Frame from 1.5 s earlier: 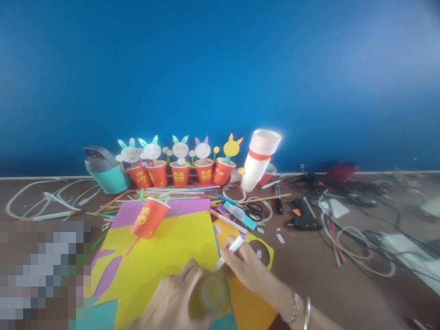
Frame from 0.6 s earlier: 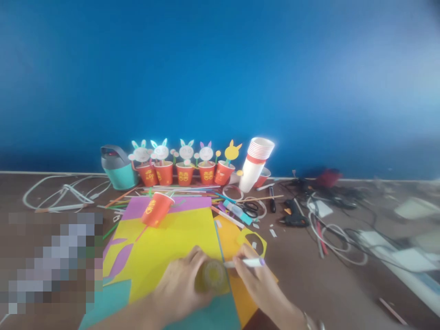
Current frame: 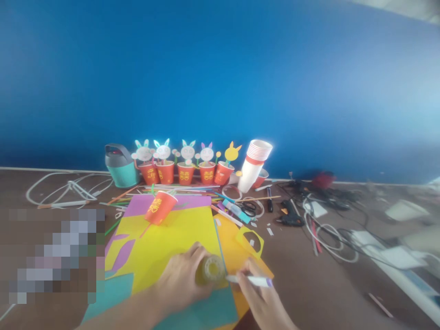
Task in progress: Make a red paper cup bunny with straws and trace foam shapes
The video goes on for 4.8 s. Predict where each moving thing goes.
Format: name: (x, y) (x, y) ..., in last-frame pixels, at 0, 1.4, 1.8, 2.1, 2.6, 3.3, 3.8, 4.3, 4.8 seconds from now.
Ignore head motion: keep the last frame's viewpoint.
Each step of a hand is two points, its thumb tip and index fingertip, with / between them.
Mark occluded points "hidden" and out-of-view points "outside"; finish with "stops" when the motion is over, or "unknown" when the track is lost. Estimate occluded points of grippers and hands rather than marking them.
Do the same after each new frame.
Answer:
white marker with purple end: (250, 280) (247, 310) (251, 293) (253, 274) (228, 260) (226, 262) stops
left hand: (214, 283)/(211, 266) (212, 282)/(210, 266) (218, 282)/(210, 266) (214, 283)/(210, 266) (217, 281)/(208, 265) (208, 297)/(216, 275) (212, 293)/(216, 273) (211, 289)/(220, 267) (227, 288)/(230, 264)
right hand: (240, 271)/(243, 285) (236, 300)/(238, 309) (237, 287)/(242, 296) (244, 267)/(238, 274) (228, 277)/(217, 260) (226, 271)/(215, 262) (239, 279)/(213, 259) (238, 278)/(214, 263) (243, 272)/(212, 263)

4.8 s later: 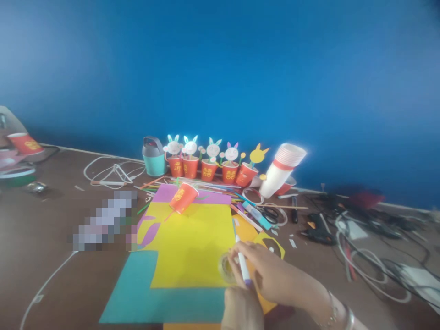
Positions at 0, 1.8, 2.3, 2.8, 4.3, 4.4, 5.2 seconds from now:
white marker with purple end: (243, 261) (197, 279) (196, 281) (196, 277) (198, 255) (198, 253) (204, 247)
left hand: (241, 288)/(246, 266) (237, 301)/(244, 271) unknown
right hand: (262, 277)/(231, 260) (219, 285)/(219, 286) (222, 291)/(219, 294) (218, 287)/(218, 287) (208, 266)/(211, 267) (208, 263)/(212, 263) (207, 254)/(215, 250)

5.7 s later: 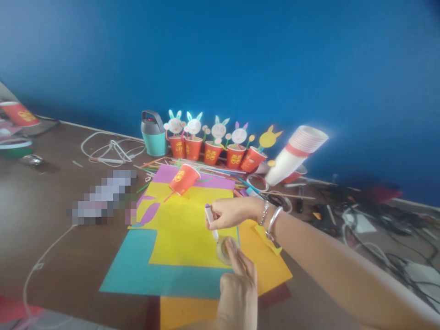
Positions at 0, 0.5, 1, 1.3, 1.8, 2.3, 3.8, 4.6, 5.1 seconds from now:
clear tape roll: (226, 249) (226, 250) (225, 251) (226, 250) (226, 250) (226, 250) (228, 247) (229, 222) (232, 220)
white marker with purple end: (212, 223) (221, 220) (226, 219) (229, 219) (238, 222) (251, 230) (246, 232) (245, 212) (246, 214)
left hand: (232, 275)/(239, 252) (233, 273)/(237, 253) (236, 275)/(242, 253) (235, 273)/(240, 253) (244, 272)/(246, 258) (241, 269)/(244, 256) unknown
right hand: (213, 229)/(216, 230) (220, 226)/(218, 228) (225, 224)/(223, 227) (227, 223)/(226, 227) (235, 223)/(233, 226) (245, 229)/(242, 233) (249, 257)/(235, 233) (229, 228)/(236, 210) (231, 224)/(235, 212)

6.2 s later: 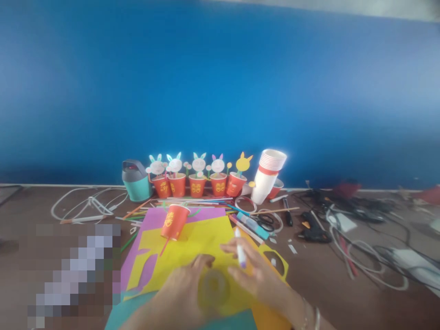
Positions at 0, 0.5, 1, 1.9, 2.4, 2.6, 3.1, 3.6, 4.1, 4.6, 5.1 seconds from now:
clear tape roll: (214, 288) (217, 295) (219, 300) (219, 298) (220, 299) (220, 300) (219, 299) (220, 299) (224, 287) stops
white marker with purple end: (240, 247) (232, 246) (237, 256) (243, 299) (247, 301) (245, 301) (242, 301) (242, 237) (233, 246) (257, 286) (248, 280)
yellow foam sheet: (192, 261) (192, 261) (192, 261) (192, 261) (192, 261) (192, 261) (192, 261) (192, 261) (200, 257) (197, 254) (197, 254)
left hand: (213, 303)/(214, 267) (215, 323)/(217, 285) (213, 329)/(218, 290) (217, 323)/(218, 288) (217, 321)/(220, 287) (215, 322)/(220, 288) (217, 320)/(219, 290) (217, 326)/(221, 285) (226, 309)/(226, 278) (223, 311)/(227, 279) (223, 307)/(226, 280)
right hand: (232, 268)/(226, 247) (228, 234)/(230, 247) (229, 247)/(235, 262) (239, 305)/(230, 306) (241, 304)/(234, 306) (243, 301)/(236, 302) (240, 305)/(231, 305) (237, 241)/(225, 244) (230, 251)/(220, 240) (245, 279)/(250, 287) (241, 277)/(242, 282)

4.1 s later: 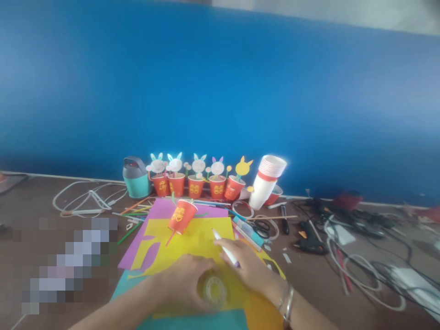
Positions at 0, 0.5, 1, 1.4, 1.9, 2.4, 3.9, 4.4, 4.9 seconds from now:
clear tape roll: (214, 291) (217, 291) (215, 289) (214, 289) (214, 279) (211, 266) (184, 211) (189, 221) (195, 233)
white marker with purple end: (226, 249) (247, 292) (239, 285) (235, 303) (237, 291) (234, 237) (333, 231) (348, 260) (281, 260)
yellow foam sheet: (192, 258) (191, 255) (191, 255) (191, 255) (191, 255) (191, 255) (268, 262) (261, 233) (229, 260)
left hand: (215, 312)/(217, 282) (212, 315)/(219, 282) (212, 311)/(217, 283) (214, 308)/(216, 283) (210, 292)/(219, 270) (208, 279)/(216, 256) (183, 209)/(185, 211) unknown
right hand: (224, 254)/(214, 242) (236, 283)/(240, 292) (232, 281)/(232, 286) (229, 293)/(229, 303) (231, 281)/(231, 290) (226, 232)/(219, 229) (310, 233)/(315, 221) (321, 245)/(331, 243) unknown

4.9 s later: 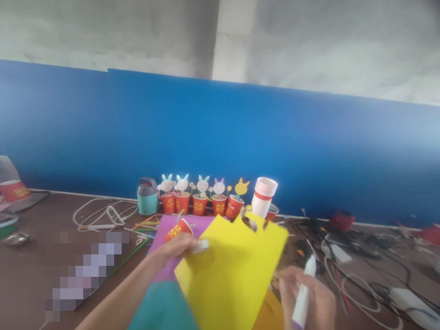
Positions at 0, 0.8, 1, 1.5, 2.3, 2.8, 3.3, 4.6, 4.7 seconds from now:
clear tape roll: (200, 246) (206, 254) (208, 254) (210, 255) (207, 266) (209, 262) (211, 258) stops
white marker with purple end: (274, 269) (227, 277) (228, 277) (231, 268) (225, 248) (224, 247) (221, 240) (219, 255) (218, 257)
yellow foam sheet: (230, 273) (224, 290) (225, 288) (224, 285) (223, 294) stops
left hand: (203, 243)/(195, 251) (205, 263)/(206, 246) (209, 264)/(210, 247) (207, 264)/(211, 249) (206, 277)/(208, 258) (208, 271)/(209, 254) (206, 268)/(210, 252) stops

